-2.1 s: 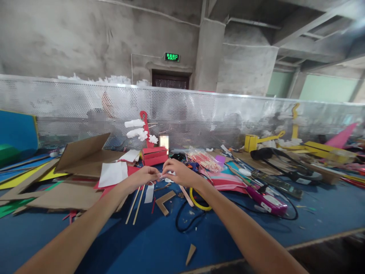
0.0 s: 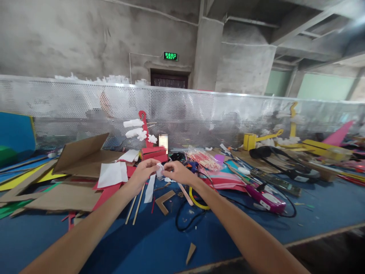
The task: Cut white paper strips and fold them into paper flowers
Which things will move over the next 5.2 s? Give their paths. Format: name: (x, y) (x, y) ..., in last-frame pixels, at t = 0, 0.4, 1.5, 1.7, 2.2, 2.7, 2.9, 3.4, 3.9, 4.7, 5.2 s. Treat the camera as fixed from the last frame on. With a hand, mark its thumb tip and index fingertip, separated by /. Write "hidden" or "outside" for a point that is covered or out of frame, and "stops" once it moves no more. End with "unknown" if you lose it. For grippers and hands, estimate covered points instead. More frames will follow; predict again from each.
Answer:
left hand: (160, 167)/(160, 165) (161, 167)/(161, 165) (160, 172)/(164, 170) (161, 174)/(163, 173) (159, 176)/(160, 177) (162, 175)/(160, 177) stops

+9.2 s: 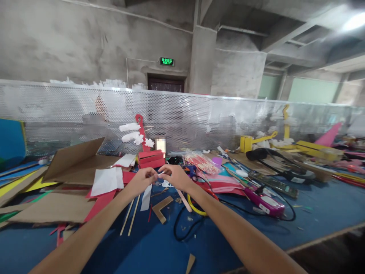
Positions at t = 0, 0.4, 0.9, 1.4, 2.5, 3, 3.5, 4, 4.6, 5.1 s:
small folded white paper piece: (160, 176) (160, 177) (160, 177) (160, 177) (160, 180) (160, 182) (161, 183) (169, 178) stops
long white paper strip: (146, 199) (146, 199) (146, 199) (146, 199) (146, 199) (146, 199) (146, 199) (146, 197) (146, 196) (147, 189)
left hand: (160, 175)/(158, 179) (160, 176)/(158, 179) (159, 177)/(157, 180) (159, 179)/(158, 181) (157, 181)/(157, 183) (157, 183)/(157, 184) (158, 182)/(157, 184) (148, 187)/(149, 181) (147, 188)/(153, 183) (151, 178)/(155, 172)
right hand: (160, 175)/(160, 175) (162, 174)/(163, 180) (163, 176)/(162, 176) (163, 176)/(165, 183) (163, 182)/(164, 181) (164, 182)/(164, 183) (166, 184)/(164, 185) (177, 174)/(177, 175) (178, 177)/(177, 178) (169, 175)/(170, 178)

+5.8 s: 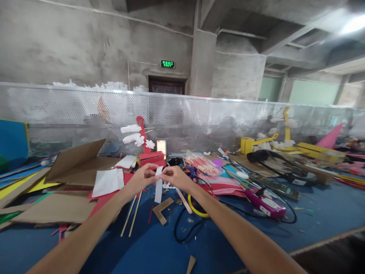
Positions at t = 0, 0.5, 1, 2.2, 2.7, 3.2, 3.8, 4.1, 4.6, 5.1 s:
left hand: (160, 177)/(158, 168) (159, 175)/(157, 167) (159, 174)/(157, 168) (162, 179)/(161, 179) stops
right hand: (159, 177)/(161, 180) (161, 176)/(161, 177) (161, 177)/(161, 177) (161, 176)/(165, 174) (161, 176)/(165, 173) (162, 176)/(165, 173) (161, 178)/(162, 176) (161, 178)/(162, 175) (162, 177)/(162, 177) (163, 179)/(162, 180)

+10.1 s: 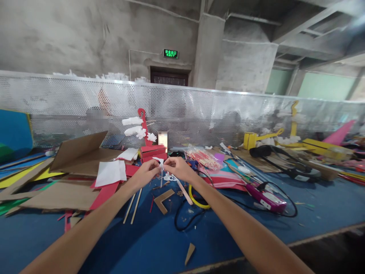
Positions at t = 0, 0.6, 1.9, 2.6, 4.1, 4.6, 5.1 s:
long white paper strip: (162, 170) (160, 174) (155, 170) (149, 174) (168, 194) stops
short white paper strip: hidden hidden hidden (170, 154) (160, 174) (163, 177) (164, 173)
left hand: (162, 168)/(159, 171) (160, 169)/(158, 171) (147, 166)/(148, 166) (158, 173)/(155, 175) (164, 176)/(164, 172) (163, 174)/(161, 176) (162, 175)/(160, 176)
right hand: (165, 168)/(163, 169) (165, 170)/(164, 171) (171, 169)/(170, 167) (175, 157)/(174, 159) (164, 176)/(165, 175) (164, 176)/(164, 175) (164, 180)/(160, 174)

